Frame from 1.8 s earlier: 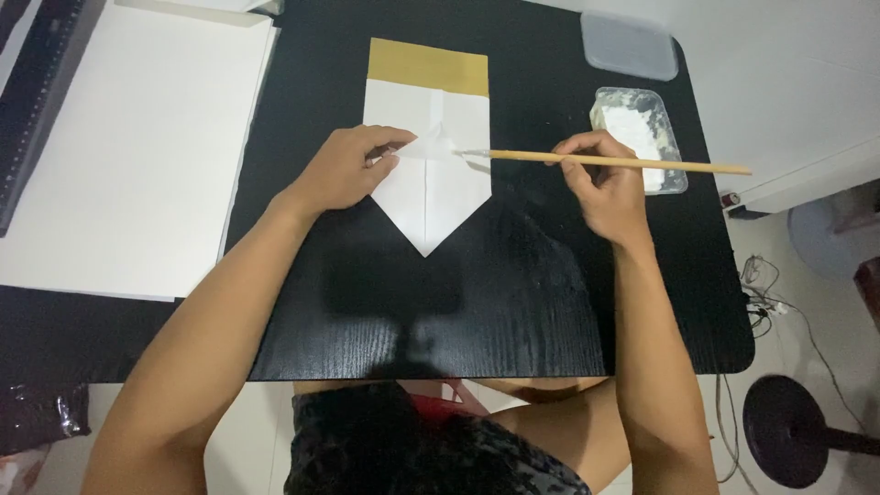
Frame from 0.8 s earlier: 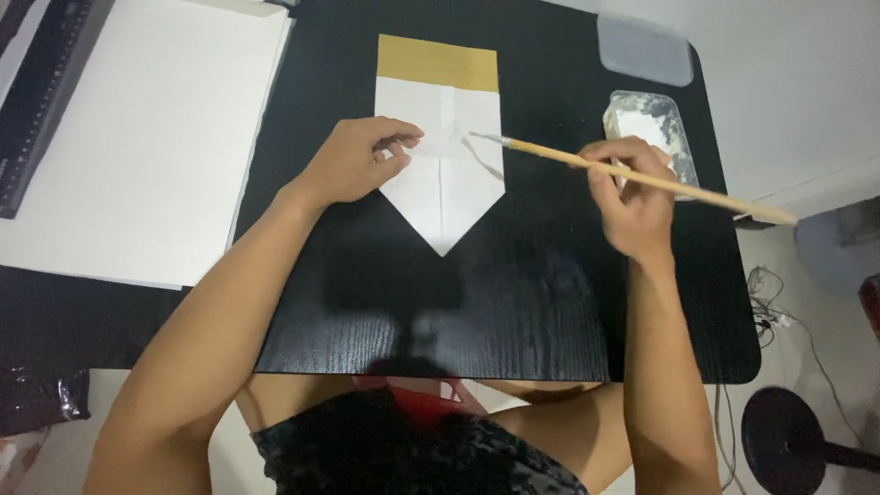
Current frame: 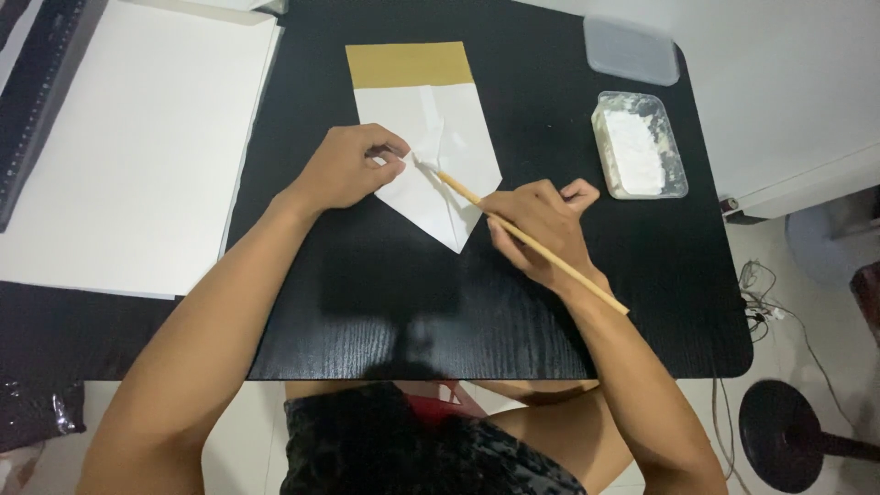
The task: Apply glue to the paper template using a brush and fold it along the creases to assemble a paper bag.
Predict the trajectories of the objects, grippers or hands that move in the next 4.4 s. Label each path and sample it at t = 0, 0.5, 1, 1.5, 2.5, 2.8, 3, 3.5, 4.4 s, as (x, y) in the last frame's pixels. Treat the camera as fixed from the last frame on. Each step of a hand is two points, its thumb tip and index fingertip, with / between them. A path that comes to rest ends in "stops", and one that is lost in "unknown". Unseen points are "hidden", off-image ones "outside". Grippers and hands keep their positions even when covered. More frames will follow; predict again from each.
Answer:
long wooden glue brush: (525, 238) (530, 231) (538, 225) (594, 197) (585, 199) (591, 198) (577, 196) (576, 202) (579, 212)
right hand: (486, 215)/(489, 212) (493, 215)/(502, 207) (489, 209)/(494, 199) (550, 173)/(541, 164) (542, 172)/(526, 169) (538, 171)/(532, 170) (538, 171)/(526, 165) (537, 179)/(524, 174) (538, 186)/(527, 182)

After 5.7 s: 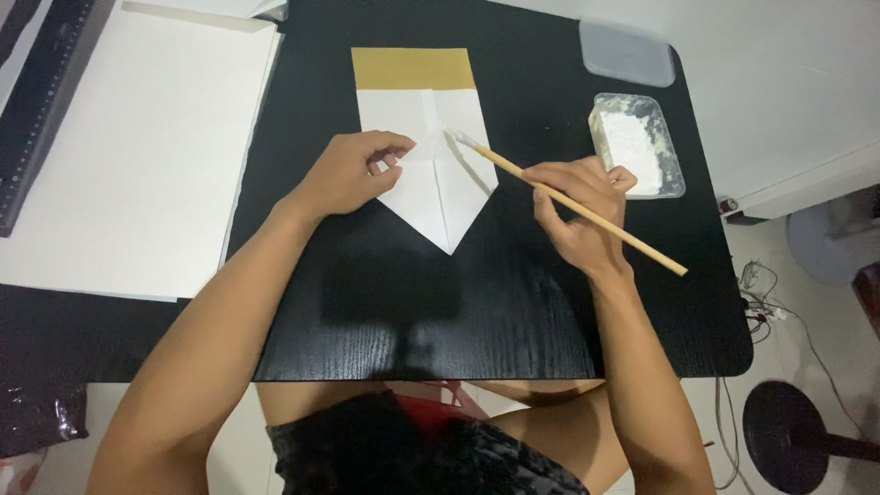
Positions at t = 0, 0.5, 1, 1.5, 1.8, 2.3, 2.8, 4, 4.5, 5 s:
long wooden glue brush: (568, 202) (720, 184) (649, 208) (626, 205) stops
left hand: (399, 166)/(412, 143) (396, 167)/(413, 149) (399, 168)/(414, 149) (396, 166)/(409, 143) (394, 169)/(407, 142) (398, 170)/(412, 166) (400, 174)/(411, 180) (394, 158)/(396, 165) (418, 187)/(415, 196) (424, 186)/(418, 196)
right hand: (533, 184)/(519, 176) (687, 162)/(684, 149) (657, 206)/(643, 166) (523, 165)/(516, 127) (468, 175)/(461, 137) (466, 180)/(453, 168) (461, 190)/(448, 181) (476, 187)/(456, 174) (460, 199)/(443, 196) (463, 198)/(446, 198)

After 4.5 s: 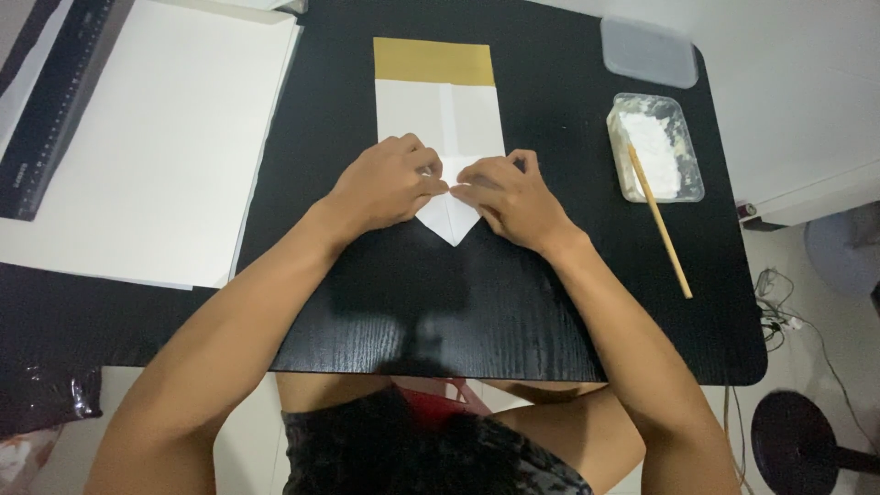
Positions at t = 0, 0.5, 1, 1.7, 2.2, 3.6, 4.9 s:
left hand: (436, 186)/(433, 195) (442, 186)/(435, 195) (438, 182)/(440, 187) (421, 209)/(419, 213) (426, 242)/(419, 242) (434, 224)/(437, 218) (442, 222)/(451, 212)
right hand: (478, 200)/(460, 196) (481, 199)/(463, 198) (492, 212)/(473, 194) (492, 220)/(479, 210) (486, 235)/(471, 226) (452, 241)/(460, 238) (472, 222)/(473, 216)

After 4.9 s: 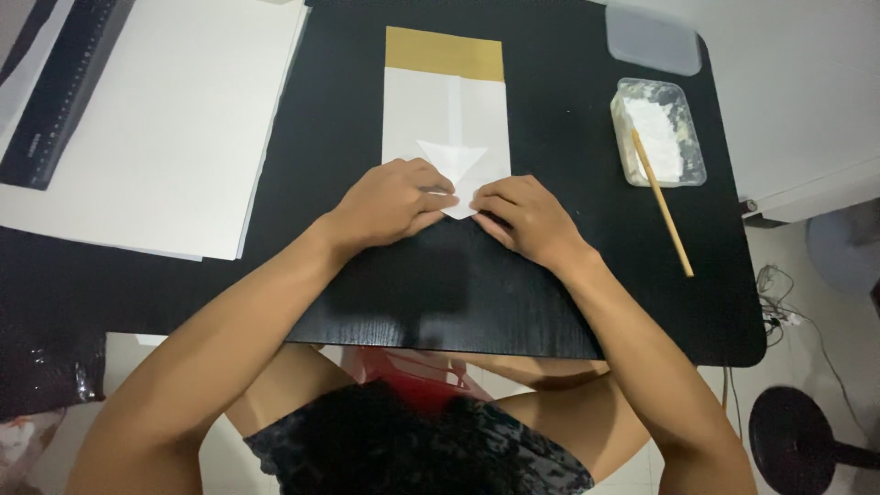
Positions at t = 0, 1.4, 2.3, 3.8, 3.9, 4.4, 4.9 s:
white paper bag with a mustard band: (447, 121) (448, 122) (453, 115) (446, 111) (446, 111) (448, 112) (456, 102)
long wooden glue brush: (659, 195) (659, 195) (659, 195) (659, 195) (659, 195) (659, 195) (695, 161)
left hand: (446, 214)/(454, 205) (436, 213)/(427, 208) (446, 189)/(430, 192) (439, 183)/(449, 167) (439, 184)/(449, 168) (446, 197)/(453, 161) (436, 181)/(428, 180)
right hand: (476, 215)/(477, 209) (490, 203)/(492, 204) (473, 218)/(475, 212) (459, 238)/(460, 190) (462, 241)/(464, 192) (563, 250)/(601, 208) (672, 164)/(714, 139)

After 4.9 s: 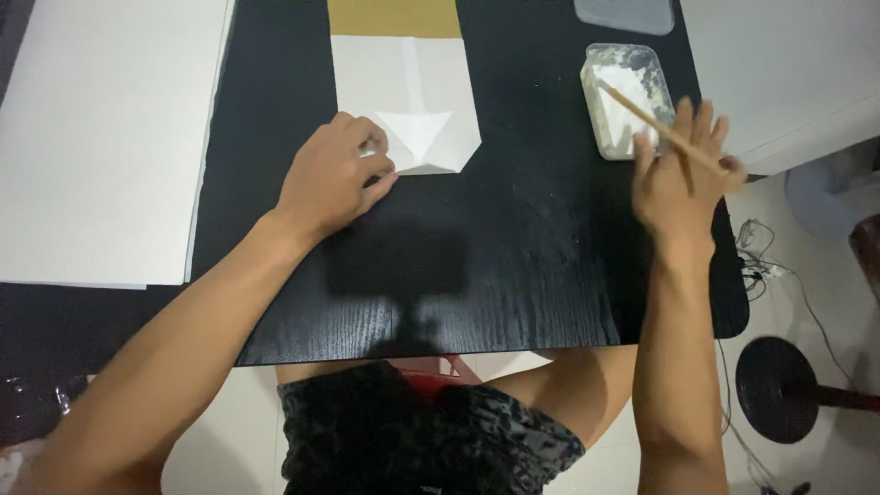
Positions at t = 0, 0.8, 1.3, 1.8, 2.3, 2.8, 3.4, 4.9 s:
long wooden glue brush: (664, 131) (757, 91) (776, 91) (751, 91) (761, 94) (753, 95) (759, 97) (760, 99)
right hand: (642, 132)/(685, 101) (724, 90)/(709, 100) (732, 91)/(726, 91) (713, 94)/(710, 92) (722, 90)/(712, 91) (717, 93)/(708, 88) (719, 94)/(709, 89) (722, 100)/(708, 105)

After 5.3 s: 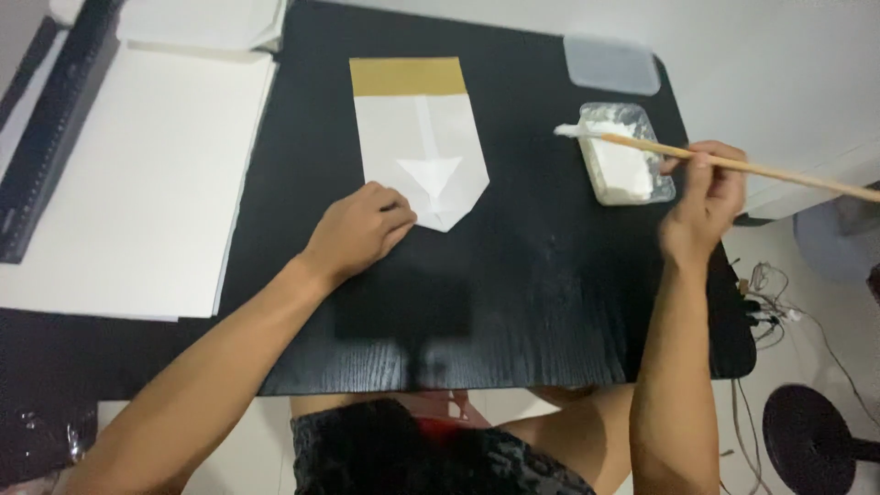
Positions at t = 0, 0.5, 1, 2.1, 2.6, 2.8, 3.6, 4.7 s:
long wooden glue brush: (720, 162) (623, 182) (627, 181) (640, 181) (630, 185) (624, 188) (609, 194) (616, 195)
left hand: (411, 226)/(411, 222) (419, 228)/(416, 219) (447, 234)/(453, 216) (467, 235)/(464, 220) (462, 234)/(452, 225) (436, 237)/(433, 225) stops
right hand: (703, 153)/(693, 150) (596, 180)/(582, 180) (600, 177)/(587, 177) (613, 176)/(599, 178) (611, 180)/(595, 182) (605, 184)/(590, 186) (579, 193)/(566, 194) (582, 193)/(572, 192)

